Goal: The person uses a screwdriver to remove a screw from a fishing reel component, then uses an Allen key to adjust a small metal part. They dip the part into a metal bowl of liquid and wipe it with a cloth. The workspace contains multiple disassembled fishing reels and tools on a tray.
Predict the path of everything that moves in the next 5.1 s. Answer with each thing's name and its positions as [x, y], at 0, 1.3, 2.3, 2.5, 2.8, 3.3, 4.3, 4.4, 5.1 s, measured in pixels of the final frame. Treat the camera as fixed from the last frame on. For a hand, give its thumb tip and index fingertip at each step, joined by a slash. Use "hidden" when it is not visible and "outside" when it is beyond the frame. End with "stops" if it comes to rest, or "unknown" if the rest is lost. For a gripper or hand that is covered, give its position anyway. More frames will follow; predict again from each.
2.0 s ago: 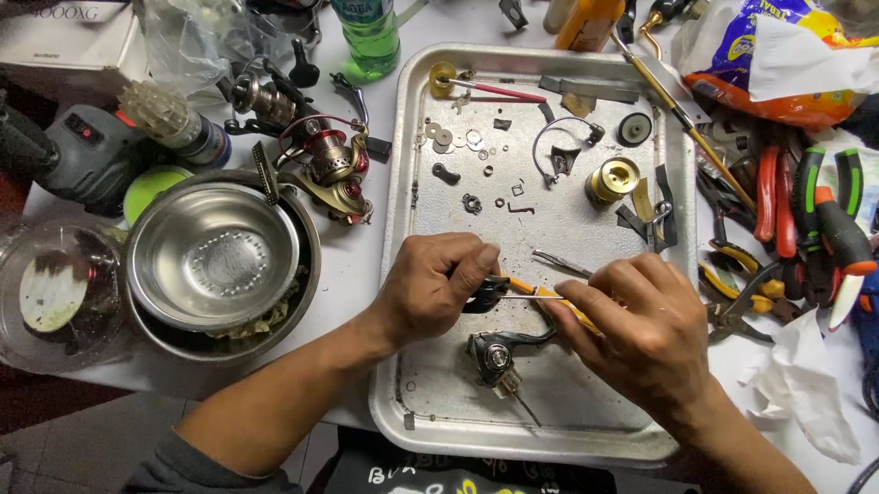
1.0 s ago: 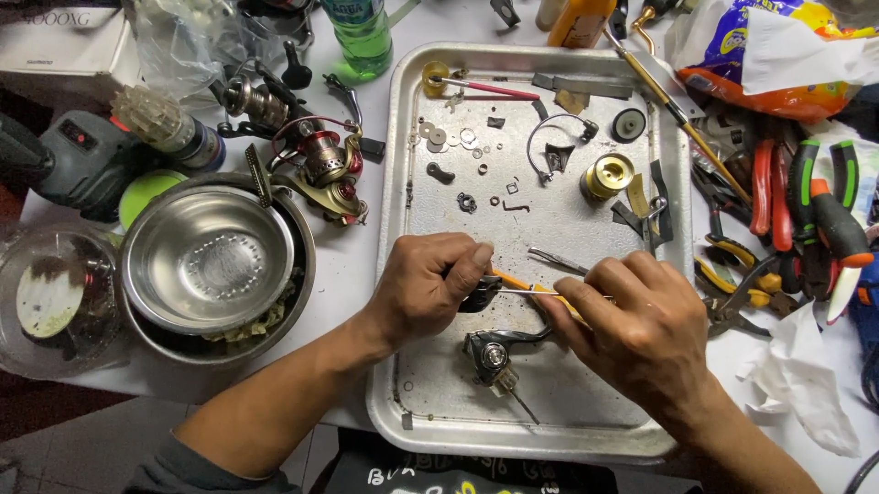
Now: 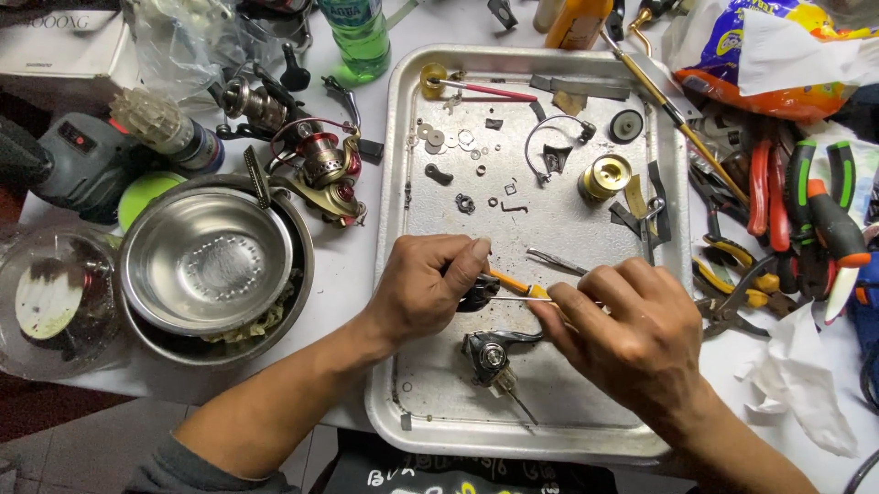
left hand: [485, 251]/[477, 287] [485, 245]/[461, 288] [491, 247]/[462, 289] [477, 240]/[483, 282] stops
right hand: [524, 297]/[561, 300] [525, 292]/[567, 301] [526, 311]/[549, 303] [542, 293]/[567, 288] [536, 295]/[560, 296] [523, 299]/[562, 297] [539, 285]/[571, 290] [542, 284]/[570, 288] [533, 285]/[577, 306]

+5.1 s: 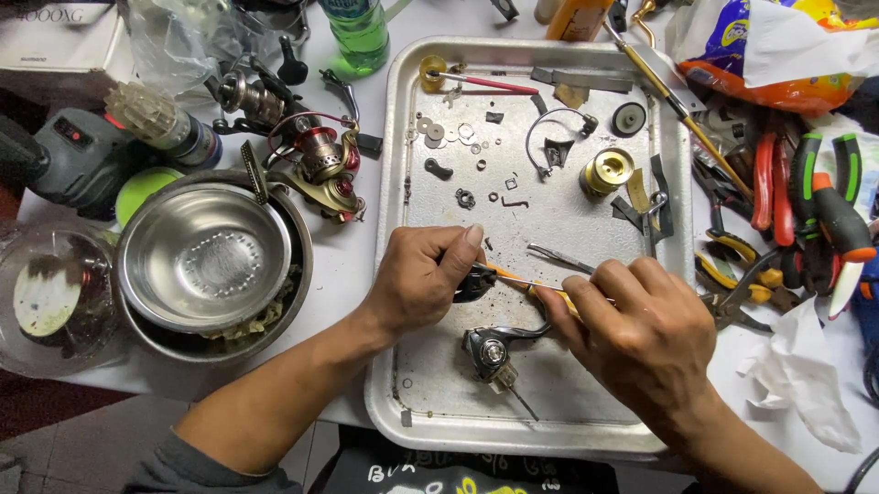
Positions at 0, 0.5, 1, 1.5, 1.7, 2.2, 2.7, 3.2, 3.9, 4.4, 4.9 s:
thin metal needle file: [545, 287] [541, 295] [541, 298] [573, 255] [569, 261] [548, 308] [553, 301] [555, 290] [545, 300] [552, 284] [548, 286]
left hand: [479, 234]/[473, 279] [481, 241]/[466, 286] [486, 246]/[458, 288] [448, 236]/[479, 283] [448, 242]/[477, 288] [462, 248]/[482, 298] [482, 245]/[493, 287] [488, 260]/[475, 286] [487, 256]/[471, 284] [467, 237]/[478, 279] [495, 255]/[482, 284]
right hand: [533, 282]/[579, 303] [531, 293]/[578, 317] [531, 300]/[575, 323] [583, 258]/[587, 272] [576, 265]/[582, 274] [543, 308]/[563, 299] [532, 300]/[577, 296] [548, 288]/[581, 293] [538, 296]/[579, 303] [557, 286]/[570, 277] [544, 284]/[573, 286]

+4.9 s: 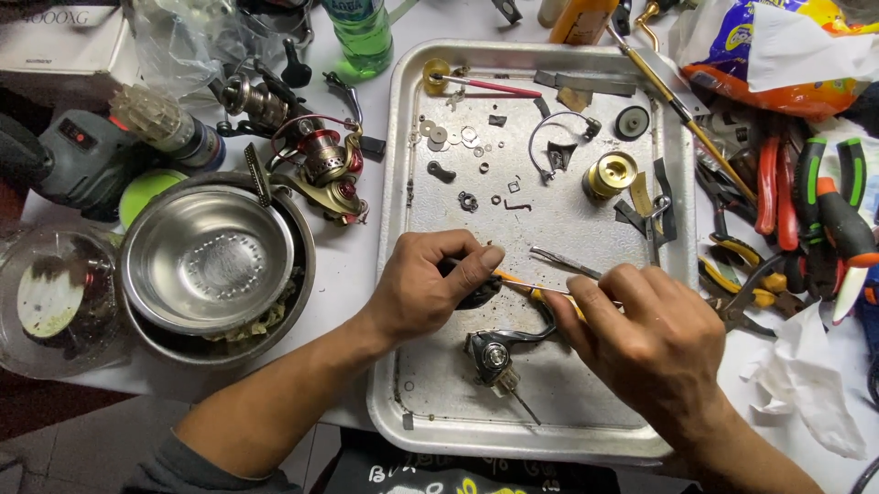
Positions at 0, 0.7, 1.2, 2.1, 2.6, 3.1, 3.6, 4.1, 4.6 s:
left hand: [497, 259]/[484, 288] [504, 261]/[489, 287] [507, 265]/[492, 288] [488, 251]/[476, 276] [501, 263]/[491, 283] [497, 257]/[486, 283] [499, 257]/[486, 284] [487, 240]/[474, 280] [486, 253]/[489, 279]
right hand: [546, 288]/[575, 290] [534, 291]/[576, 315] [537, 298]/[570, 316] [553, 292]/[560, 289] [544, 282]/[566, 286] [547, 285]/[567, 288] [546, 284]/[571, 288] [547, 286]/[565, 283] [555, 281]/[572, 275]

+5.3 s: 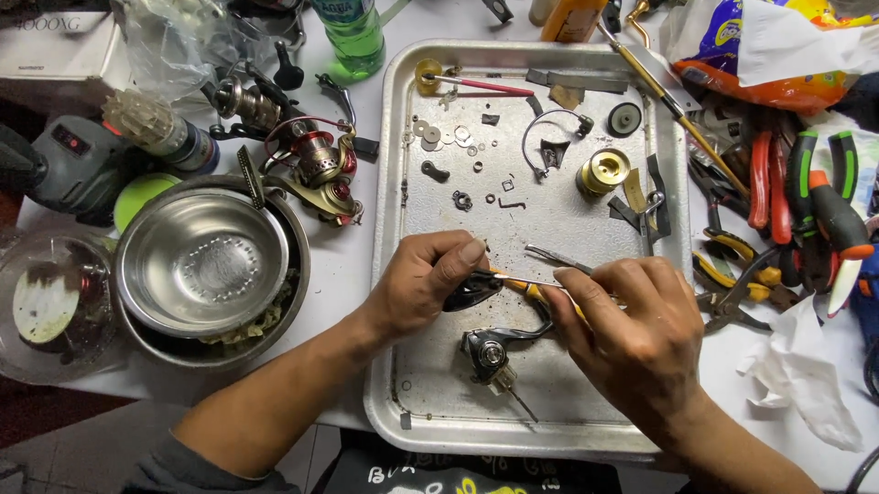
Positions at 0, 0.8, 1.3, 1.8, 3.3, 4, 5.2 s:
left hand: [478, 250]/[475, 286] [484, 259]/[478, 284] [483, 257]/[478, 282] [484, 253]/[473, 291] [495, 278]/[485, 283] [485, 262]/[470, 289] [507, 281]/[490, 284]
right hand: [547, 286]/[563, 277] [551, 285]/[565, 279] [546, 283]/[562, 283] [544, 285]/[563, 280] [539, 284]/[566, 288] [538, 281]/[564, 276] [539, 299]/[555, 309]

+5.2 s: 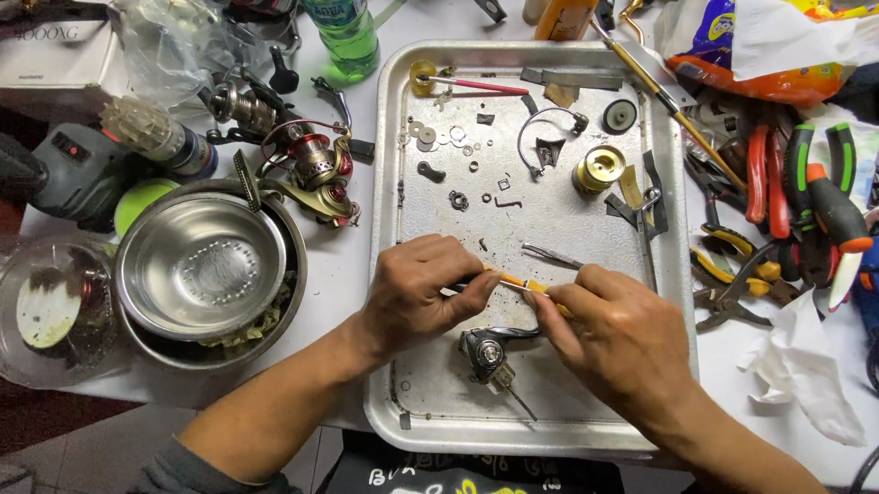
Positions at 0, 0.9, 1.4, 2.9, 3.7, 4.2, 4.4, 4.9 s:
black fishing reel rotor: [459, 285] [460, 286] [458, 294] [457, 247] [466, 251] [481, 249] [480, 250] [460, 242]
thin metal needle file: [534, 290] [530, 284] [527, 299] [554, 250] [544, 267] [552, 257] [554, 254] [547, 243]
left hand: [501, 278]/[485, 281] [481, 244]/[466, 290] [498, 287]/[488, 284] [474, 250]/[481, 236] [444, 208]/[480, 207] [500, 272]/[487, 231] [509, 293]/[487, 233] [461, 215]/[457, 220]
right hand: [534, 296]/[550, 306] [525, 282]/[556, 284] [534, 307]/[551, 322] [555, 253]/[558, 256] [543, 267]/[537, 264] [554, 262]/[549, 264] [559, 255]/[550, 254] [555, 253]/[541, 242]

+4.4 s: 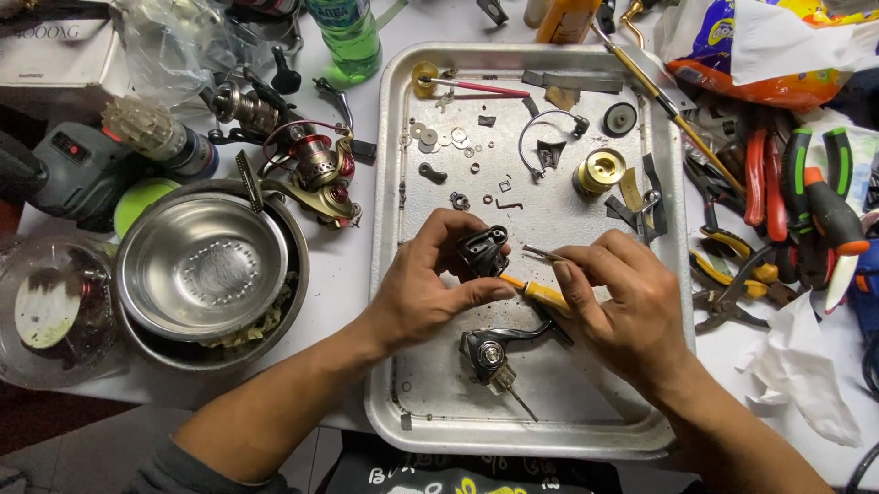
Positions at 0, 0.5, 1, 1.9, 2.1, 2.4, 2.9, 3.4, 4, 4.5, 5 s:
black fishing reel rotor: [481, 252] [462, 244] [468, 237] [477, 240] [479, 244] [480, 248] [454, 215] [413, 195] [438, 213] [426, 214] [418, 214]
thin metal needle file: [555, 257] [548, 245] [553, 251] [556, 252] [554, 253] [552, 256] [553, 232] [576, 236] [570, 243] [580, 227] [528, 181]
left hand: [510, 294]/[488, 235] [462, 217]/[458, 222] [438, 206]/[475, 196] [443, 202]/[505, 232] [446, 201]/[510, 245] [447, 202]/[511, 250] [481, 248]/[434, 154] [440, 221]/[392, 137] [456, 238]/[442, 152] [435, 245]/[436, 177] [448, 222]/[435, 175]
right hand: [559, 257]/[550, 257] [556, 255]/[541, 245] [570, 279]/[542, 221] [570, 275]/[545, 236] [569, 277]/[542, 237] [564, 279]/[538, 241] [573, 260]/[558, 235] [570, 262]/[576, 255] [560, 273]/[565, 262] [562, 252]/[571, 242] [532, 218]/[531, 194]

